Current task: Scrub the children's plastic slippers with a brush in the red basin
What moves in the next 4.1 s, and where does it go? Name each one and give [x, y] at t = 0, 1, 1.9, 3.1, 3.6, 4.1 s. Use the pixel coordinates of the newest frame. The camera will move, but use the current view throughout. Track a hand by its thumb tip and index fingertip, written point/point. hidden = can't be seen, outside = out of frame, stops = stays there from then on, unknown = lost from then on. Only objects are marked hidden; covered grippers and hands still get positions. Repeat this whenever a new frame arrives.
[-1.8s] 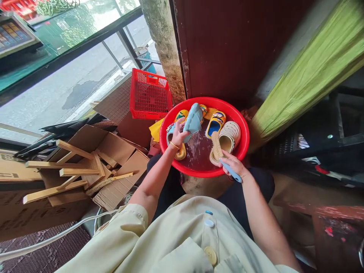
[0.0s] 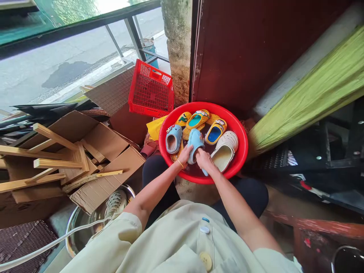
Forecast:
scrub brush with blue handle: [202, 164] [222, 153] [235, 144] [225, 147] [200, 164] [205, 169]
light blue child's slipper: [195, 144] hidden [202, 153] stops
yellow child's clog: [213, 118] [213, 118] hidden [193, 129] [191, 139] [190, 147]
right hand: [196, 156]/[194, 154] [218, 151]/[218, 144] [234, 137]/[231, 135] [222, 148]/[219, 140] [194, 155]/[191, 155] [196, 165]/[193, 161]

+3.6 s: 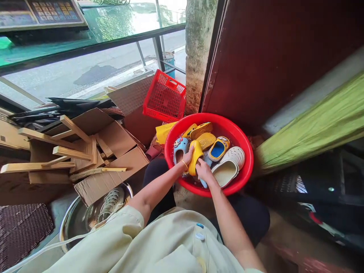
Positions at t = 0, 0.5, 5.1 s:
scrub brush with blue handle: [202, 174] [206, 180] [215, 159]
yellow child's clog: [197, 148] [194, 155] [201, 146]
right hand: [197, 164]/[194, 163] [198, 175]/[195, 170] [213, 161]/[214, 154]

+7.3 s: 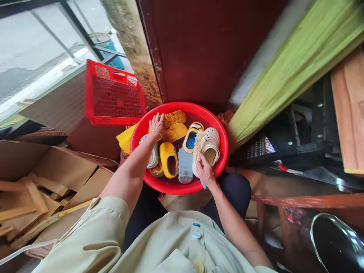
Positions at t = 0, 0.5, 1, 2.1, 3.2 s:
scrub brush with blue handle: [199, 159] [199, 156] [199, 160] [194, 186] [190, 166]
yellow child's slipper with teal insole: [173, 118] [171, 118] [173, 139] [173, 150] [179, 149]
yellow child's clog with cartoon charm: [154, 128] [154, 128] [154, 128] [154, 128] [166, 118]
left hand: [166, 129]/[163, 115] [169, 128]/[167, 114] [162, 144]/[169, 147] [176, 160]/[176, 158] [161, 129]/[161, 123]
right hand: [197, 163]/[198, 154] [197, 163]/[198, 153] [197, 162]/[200, 152] [188, 185]/[182, 181] [189, 168]/[184, 158]

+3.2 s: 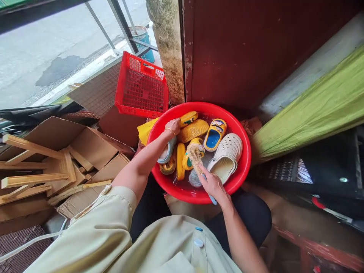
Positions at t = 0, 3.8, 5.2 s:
scrub brush with blue handle: [202, 174] [212, 156] [216, 171]
yellow child's clog with cartoon charm: [187, 119] hidden [186, 140]
right hand: [201, 176]/[198, 164] [208, 155]/[210, 144] [213, 174]/[216, 161]

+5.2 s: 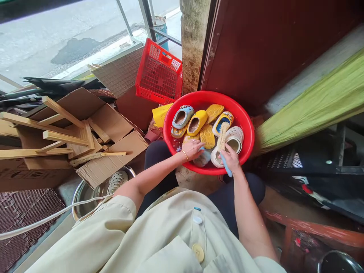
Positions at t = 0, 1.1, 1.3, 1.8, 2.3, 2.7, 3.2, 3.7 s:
scrub brush with blue handle: [223, 149] [221, 148] [220, 148] [205, 166] [207, 157] [224, 156] [221, 153] [219, 153]
yellow child's slipper with teal insole: [207, 136] [205, 130] [198, 131] [200, 134] [202, 138] stops
left hand: [203, 150]/[204, 144] [199, 126]/[200, 127] [187, 127]/[195, 129] unknown
right hand: [221, 150]/[223, 143] [219, 148]/[220, 142] [218, 148]/[220, 142] [200, 163]/[197, 159] [201, 152]/[202, 154] [221, 154]/[217, 149] [219, 151]/[215, 146] [216, 151]/[213, 147]

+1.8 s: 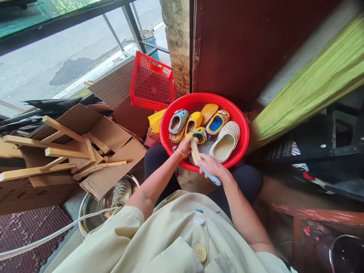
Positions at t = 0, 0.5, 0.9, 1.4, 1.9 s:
scrub brush with blue handle: [203, 164] [204, 155] [220, 152] [217, 149] [216, 150]
right hand: [197, 162]/[194, 158] [198, 151]/[199, 152] [217, 151]/[213, 146] [215, 148]/[212, 144] [212, 148]/[210, 144]

